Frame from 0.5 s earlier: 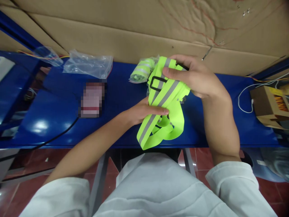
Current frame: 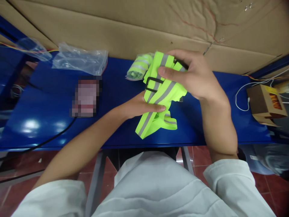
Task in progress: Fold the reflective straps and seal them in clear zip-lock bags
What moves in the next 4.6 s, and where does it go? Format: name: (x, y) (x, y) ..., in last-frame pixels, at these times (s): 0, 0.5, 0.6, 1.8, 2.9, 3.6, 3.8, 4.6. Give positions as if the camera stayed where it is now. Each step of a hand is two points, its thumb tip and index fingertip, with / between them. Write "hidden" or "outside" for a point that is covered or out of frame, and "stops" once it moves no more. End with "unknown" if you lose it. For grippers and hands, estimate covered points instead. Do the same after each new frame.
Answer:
neon reflective strap: (162, 93) (153, 99) (151, 100) (153, 85) (156, 82) (155, 87) (155, 91) (148, 89)
left hand: (168, 110)/(168, 98) (162, 106)/(161, 95) (162, 107)/(161, 95) (162, 109)/(163, 95) (162, 101)/(155, 103) (161, 100)/(160, 92) (163, 105)/(162, 100) (161, 104)/(150, 106)
right hand: (157, 69)/(157, 66) (146, 75)/(146, 75) (142, 97)/(143, 80) (143, 71)/(142, 65) (156, 60)/(152, 68) (154, 61)/(152, 67) (146, 86)/(148, 72) (136, 104)/(139, 68)

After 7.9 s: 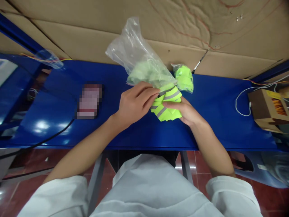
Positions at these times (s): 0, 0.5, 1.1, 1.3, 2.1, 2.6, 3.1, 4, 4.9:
neon reflective strap: (167, 104) (168, 106) (171, 99) (166, 103) (161, 101) (153, 92) (154, 88) (150, 92) (147, 108)
clear zip-lock bag: (140, 59) (140, 60) (139, 52) (124, 57) (132, 72) (118, 67) (131, 73) (140, 92) (147, 105)
left hand: (155, 95)/(160, 92) (159, 102)/(165, 100) (163, 107)/(153, 99) (154, 101)/(156, 77) (164, 101)/(163, 93) (156, 92)/(153, 82) (163, 98)/(166, 94) (164, 97)/(172, 101) (155, 118)/(160, 107)
right hand: (161, 104)/(159, 93) (160, 106)/(160, 96) (167, 101)/(166, 91) (162, 107)/(161, 94) (159, 101)/(165, 94) (157, 100)/(157, 95) (159, 98)/(163, 100) (156, 98)/(163, 104) (160, 115)/(158, 114)

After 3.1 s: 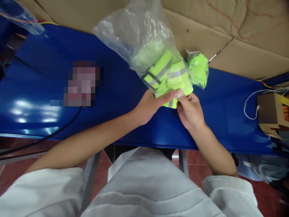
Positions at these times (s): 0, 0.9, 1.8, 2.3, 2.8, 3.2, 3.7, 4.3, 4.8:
neon reflective strap: (168, 78) (161, 82) (157, 103) (154, 105) (147, 124) (150, 122) (155, 109) (155, 107) (157, 110)
clear zip-lock bag: (148, 49) (156, 81) (162, 100) (158, 103) (149, 121) (150, 118) (156, 103) (156, 102) (158, 104)
left hand: (179, 92)/(179, 87) (179, 91)/(186, 97) (170, 117)/(172, 102) (163, 111)/(165, 83) (163, 110)/(171, 99) (164, 98)/(168, 92) (153, 80)/(156, 82) (153, 80)/(154, 80) (155, 82)/(156, 82)
right hand: (174, 91)/(174, 93) (168, 91)/(173, 99) (174, 112)/(169, 111) (165, 110)/(166, 93) (159, 121)/(157, 109) (163, 112)/(158, 101) (182, 93)/(184, 90) (179, 95)/(180, 96) (180, 94)/(182, 97)

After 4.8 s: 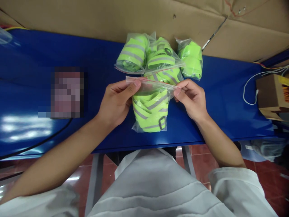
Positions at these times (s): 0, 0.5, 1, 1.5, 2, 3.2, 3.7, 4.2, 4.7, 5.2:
neon reflective strap: (151, 111) (151, 112) (154, 114) (156, 118) (155, 118) (156, 120) (158, 124) (159, 124) (160, 125) (159, 127)
clear zip-lock bag: (151, 105) (151, 107) (154, 108) (156, 113) (155, 113) (157, 116) (159, 120) (159, 120) (160, 122) (159, 123)
left hand: (144, 81)/(145, 80) (146, 83)/(149, 83) (147, 87)/(151, 86) (152, 92)/(153, 92) (151, 91)/(154, 92) (156, 96)/(157, 96) (160, 100)/(162, 99) (162, 100)/(165, 104) (161, 99)/(160, 97) (160, 100)/(157, 101)
right hand: (174, 91)/(176, 93) (171, 91)/(175, 96) (170, 96)/(173, 97) (167, 99)/(171, 101) (168, 99)/(169, 99) (167, 100)/(169, 101) (165, 102)/(166, 103) (165, 103)/(168, 104) (165, 103)/(167, 105) (164, 105)/(164, 106)

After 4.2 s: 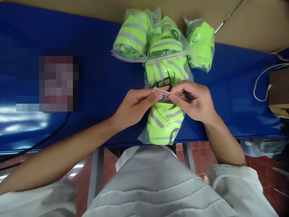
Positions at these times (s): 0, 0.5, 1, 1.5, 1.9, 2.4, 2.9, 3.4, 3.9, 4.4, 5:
neon reflective strap: (165, 124) (166, 125) (164, 125) (162, 122) (155, 109) (127, 51) outside (87, 23) (90, 32) stops
clear zip-lock bag: (164, 118) (165, 120) (164, 120) (161, 118) (156, 104) (130, 45) outside (87, 22) (91, 34) stops
neon reflective strap: (165, 37) (165, 37) (165, 37) (165, 37) (165, 37) (165, 37) (165, 37) (165, 37) (180, 46) (176, 47) (173, 50)
clear zip-lock bag: (166, 39) (166, 39) (166, 39) (166, 39) (166, 39) (166, 39) (166, 39) (166, 39) (178, 48) (174, 50) (172, 52)
left hand: (167, 93)/(169, 99) (166, 93)/(164, 91) (164, 94)/(160, 95) (162, 93)/(157, 92) (145, 69)/(140, 76) (133, 70)/(100, 13) outside (121, 68)/(112, 34) (172, 79)/(165, 80) (168, 83)/(160, 90) (170, 86)/(161, 93)
right hand: (170, 97)/(172, 98) (169, 98)/(171, 99) (168, 100)/(168, 101) (169, 97)/(169, 96) (179, 86)/(180, 90) (205, 65)/(187, 80) (183, 78)/(176, 84) (184, 42)/(178, 43) (170, 82)/(168, 85) (171, 85)/(171, 89) (173, 87)/(173, 88)

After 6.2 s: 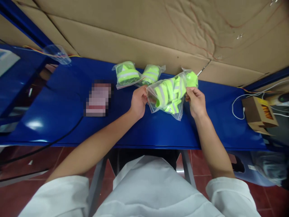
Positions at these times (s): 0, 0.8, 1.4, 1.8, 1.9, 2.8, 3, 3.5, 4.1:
neon reflective strap: (168, 92) (192, 51) (178, 79) (174, 88) stops
clear zip-lock bag: (166, 93) (214, 28) (206, 35) (203, 38) (181, 56) (185, 71) stops
bagged neon reflective strap: (173, 108) (173, 108) (173, 108) (174, 107) (175, 103) (169, 104) (161, 106) (158, 110) (164, 115)
left hand: (149, 87)/(143, 96) (169, 118)/(171, 95) (168, 113)/(170, 97) (171, 108)/(170, 97) (169, 101)/(170, 97) (160, 102)/(154, 104) (171, 118)/(161, 120) (146, 114)/(145, 116) (131, 114)/(132, 113)
right hand: (186, 87)/(185, 95) outside/(251, 2) unknown

